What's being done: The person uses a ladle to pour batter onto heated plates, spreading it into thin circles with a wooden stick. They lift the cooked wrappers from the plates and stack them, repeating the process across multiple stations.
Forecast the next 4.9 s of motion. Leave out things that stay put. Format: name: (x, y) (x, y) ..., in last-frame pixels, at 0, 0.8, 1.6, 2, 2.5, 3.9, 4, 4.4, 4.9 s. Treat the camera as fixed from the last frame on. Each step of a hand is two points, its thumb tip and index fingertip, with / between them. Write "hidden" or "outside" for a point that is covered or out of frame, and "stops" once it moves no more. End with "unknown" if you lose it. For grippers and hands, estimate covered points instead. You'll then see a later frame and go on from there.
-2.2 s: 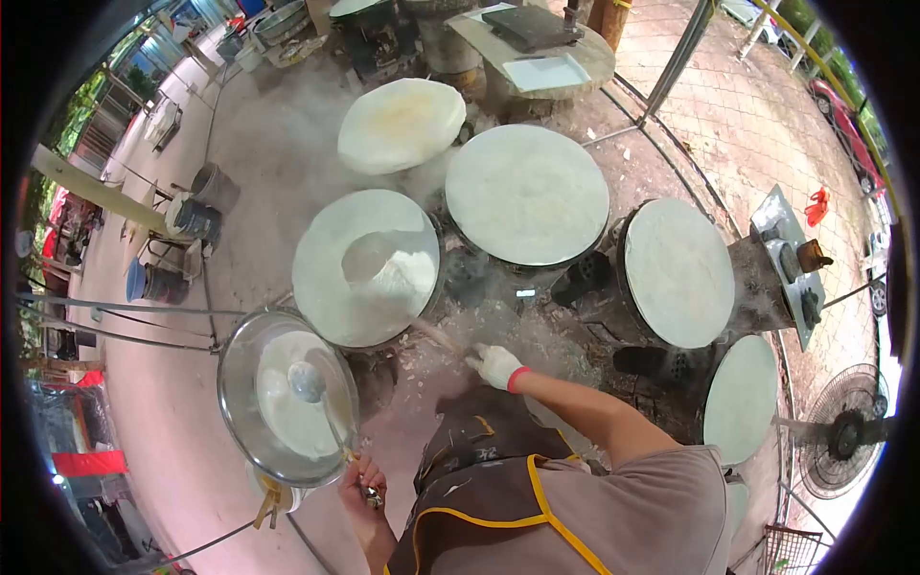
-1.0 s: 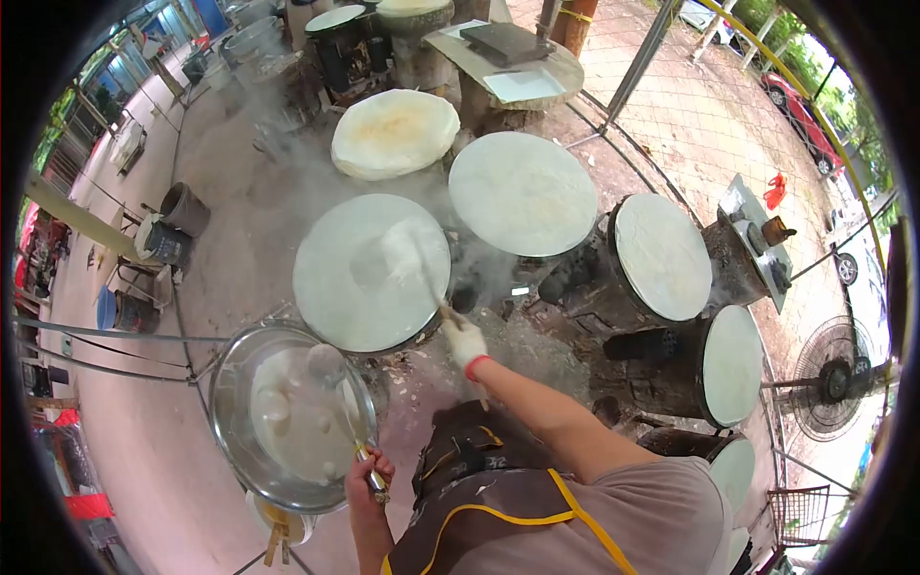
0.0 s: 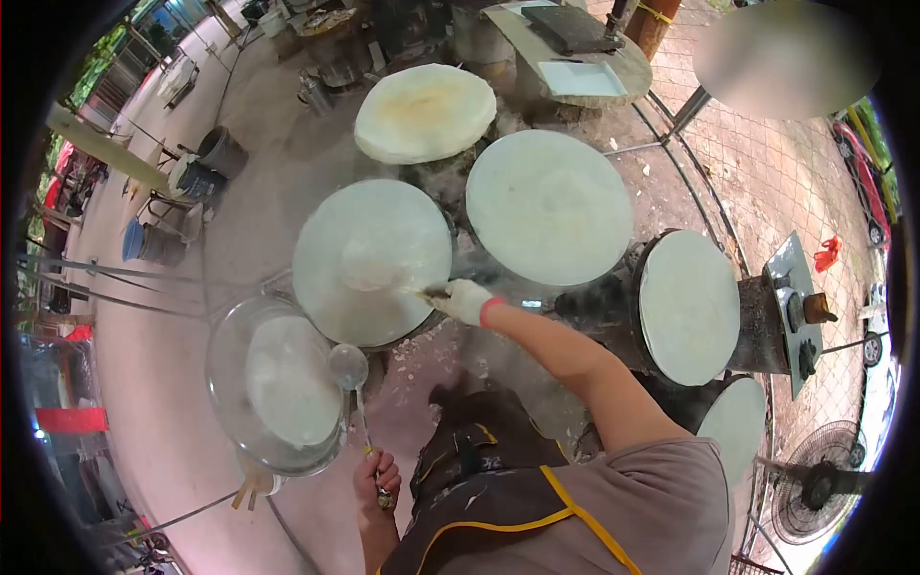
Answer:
metal ladle: (361, 417) (306, 375) (599, 555) outside outside outside outside outside outside
flat wooden spreading stick: (427, 292) (423, 330) (626, 561) outside outside outside outside outside hidden
thin round wrapper: (694, 545) (694, 545) (694, 545) outside outside outside outside outside outside
left hand: (372, 453)/(376, 454) (322, 419)/(320, 422) (564, 568)/(551, 574) outside outside outside outside outside outside
right hand: (432, 300)/(429, 293) (427, 344)/(425, 334) (619, 560)/(615, 555) outside outside outside outside outside unknown

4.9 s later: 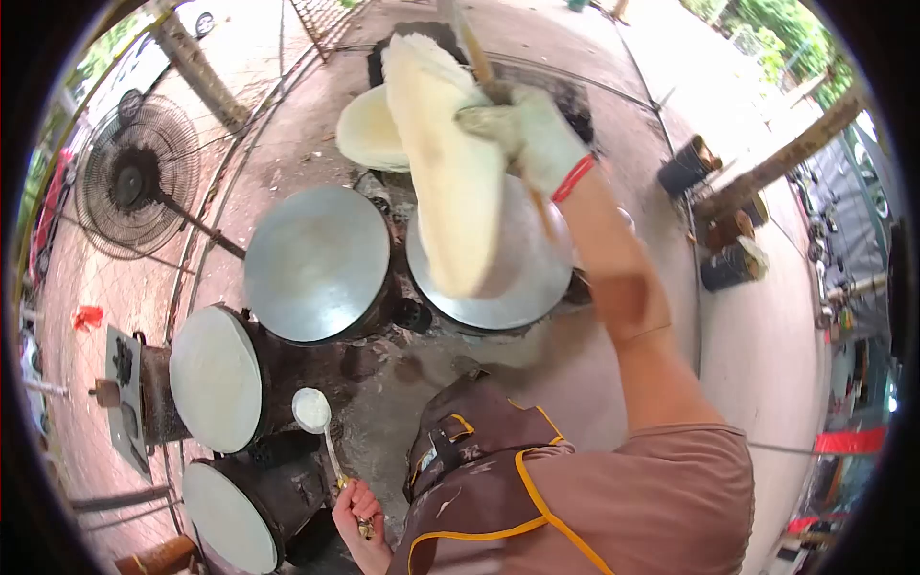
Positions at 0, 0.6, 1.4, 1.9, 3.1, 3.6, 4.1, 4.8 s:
metal ladle: (332, 457) (331, 419) (359, 514) outside outside outside outside (501, 505)
flat wooden spreading stick: (492, 86) (374, 58) (357, 189) outside outside outside outside (566, 419)
thin round wrapper: (447, 165) (384, 81) (405, 124) stops
thin round wrapper: (453, 180) (391, 87) hidden hidden hidden hidden hidden hidden
left hand: (346, 483)/(349, 491) (355, 443)/(364, 459) (403, 522)/(412, 525) outside outside outside outside (536, 505)/(533, 512)
right hand: (460, 111)/(463, 101) (394, 51)/(393, 47) (382, 192)/(375, 181) outside outside outside outside (593, 406)/(573, 403)

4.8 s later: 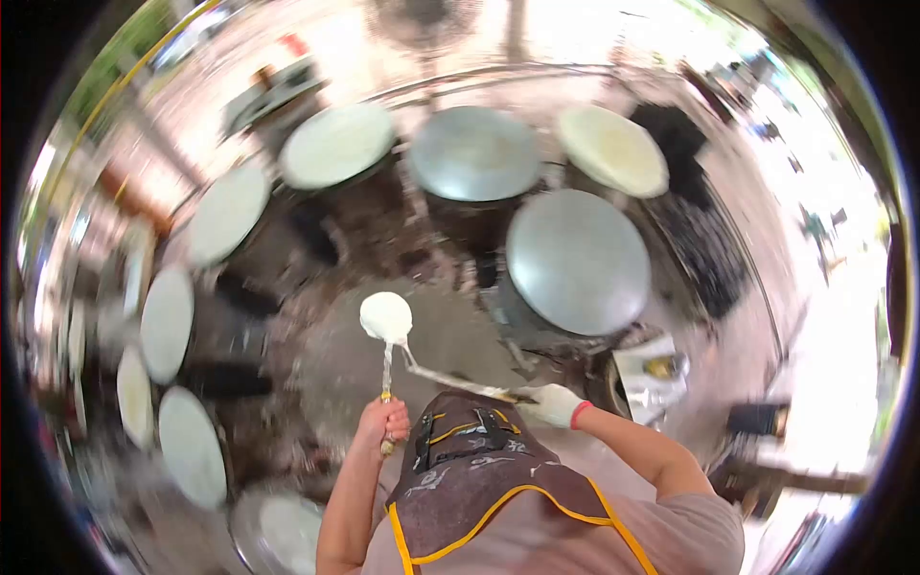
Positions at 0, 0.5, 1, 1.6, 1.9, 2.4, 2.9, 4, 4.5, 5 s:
metal ladle: (387, 367) (617, 266) (608, 247) (583, 213) (566, 204) (539, 208) (519, 195) (499, 273) (502, 292) (502, 279)
flat wooden spreading stick: (496, 392) (622, 336) (608, 307) (596, 285) (597, 279) (597, 264) (613, 276) (636, 285) (610, 288) (584, 320)
left hand: (401, 403)/(393, 403) (593, 311)/(589, 305) (575, 260)/(575, 251) (538, 216)/(552, 206) (517, 203)/(541, 193) (486, 211)/(509, 198) (490, 227)/(489, 226) (475, 314)/(472, 302) (476, 337)/(473, 320) (464, 319)/(465, 304)
right hand: (523, 405)/(513, 391) (623, 336)/(624, 329) (597, 316)/(603, 318) (592, 285)/(592, 287) (593, 282)/(596, 284) (595, 275)/(594, 275) (613, 278)/(609, 278) (641, 293)/(632, 298) (609, 288)/(602, 288) (588, 331)/(582, 329)

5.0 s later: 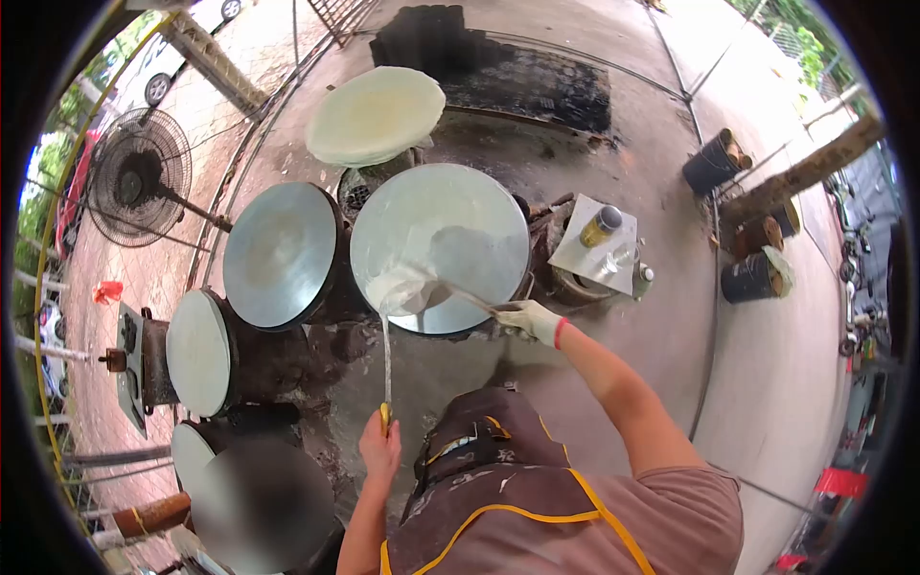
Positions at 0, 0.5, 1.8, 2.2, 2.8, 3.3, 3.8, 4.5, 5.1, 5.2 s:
metal ladle: (387, 359) (264, 387) (369, 443) (390, 429) (392, 417) (428, 416) (411, 371) (411, 353) (256, 244) (268, 244)
flat wooden spreading stick: (486, 306) (404, 357) (515, 336) (528, 339) (508, 312) (520, 269) (500, 302) (482, 329) (361, 273) (337, 270)
left hand: (395, 422)/(383, 411) (295, 457)/(298, 447) (386, 501)/(396, 491) (404, 486)/(413, 475) (393, 463)/(405, 464) (431, 454)/(436, 454) (432, 410)/(427, 416) (415, 399)/(428, 394) (270, 286)/(267, 285) (274, 280)/(272, 278)
right hand: (497, 315)/(493, 313) (394, 369)/(400, 362) (520, 358)/(521, 353) (534, 361)/(534, 352) (508, 318)/(508, 309) (523, 276)/(521, 268) (515, 314)/(506, 310) (503, 343)/(500, 332) (359, 290)/(364, 282) (335, 288)/(343, 279)

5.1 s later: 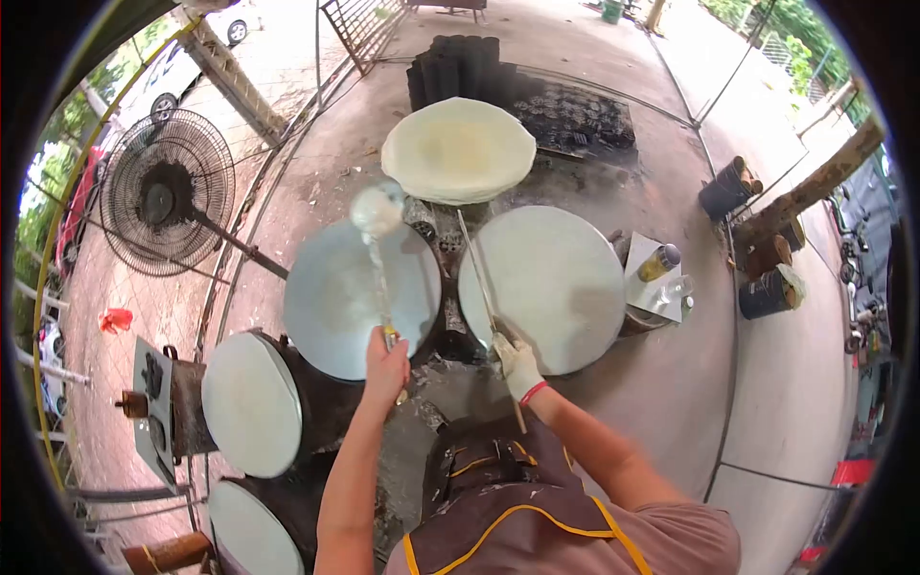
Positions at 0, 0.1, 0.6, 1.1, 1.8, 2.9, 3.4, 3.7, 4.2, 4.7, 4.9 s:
metal ladle: (381, 287) (378, 286) (330, 264) (303, 276) (281, 317) (241, 364) (245, 418) (256, 429) (278, 444) (274, 489) (271, 509)
flat wooden spreading stick: (492, 319) (460, 316) (415, 299) (372, 295) (347, 296) (366, 302) (388, 275) (402, 306) (394, 262) (376, 391) (340, 405)
left hand: (404, 339)/(398, 337) (390, 329)/(385, 327) (321, 313)/(316, 302) (286, 330)/(284, 302) (262, 374)/(261, 347) (274, 403)/(271, 395) (287, 448)/(283, 441) (301, 459)/(295, 451) (324, 479)/(320, 470) (306, 528)/(304, 514) (302, 551)/(301, 539)
right hand: (494, 338)/(491, 329) (461, 336)/(463, 326) (410, 315)/(418, 309) (368, 308)/(373, 306) (351, 305)/(355, 301) (371, 293)/(376, 299) (390, 272)/(397, 280) (411, 292)/(417, 298) (399, 268)/(407, 274) (386, 407)/(383, 402) (335, 409)/(336, 407)

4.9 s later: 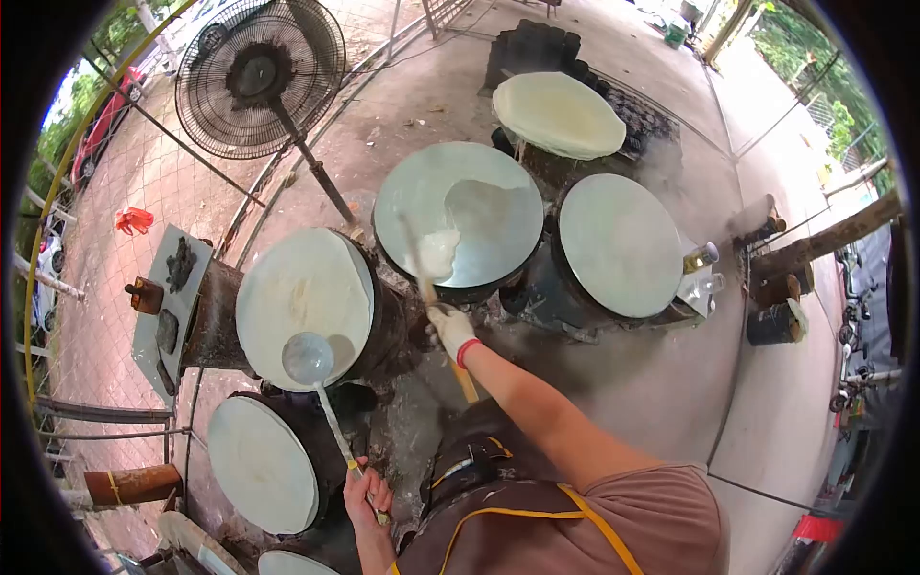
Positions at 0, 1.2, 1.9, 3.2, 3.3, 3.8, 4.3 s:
metal ladle: (331, 418) (422, 398) (461, 350) (475, 339) (480, 338) (460, 283) (480, 283)
flat wooden spreading stick: (434, 308) (531, 289) (552, 237) (531, 213) (527, 232) (559, 257) (518, 266)
left hand: (363, 476)/(362, 460) (449, 450)/(456, 439) (489, 409)/(491, 398) (494, 387)/(493, 379) (498, 385)/(497, 378) (491, 312)/(484, 317) (504, 315)/(504, 325)
right hand: (430, 310)/(426, 310) (531, 301)/(528, 299) (557, 246)/(557, 239) (532, 224)/(532, 228) (529, 235)/(525, 235) (563, 264)/(554, 265) (532, 279)/(526, 267)

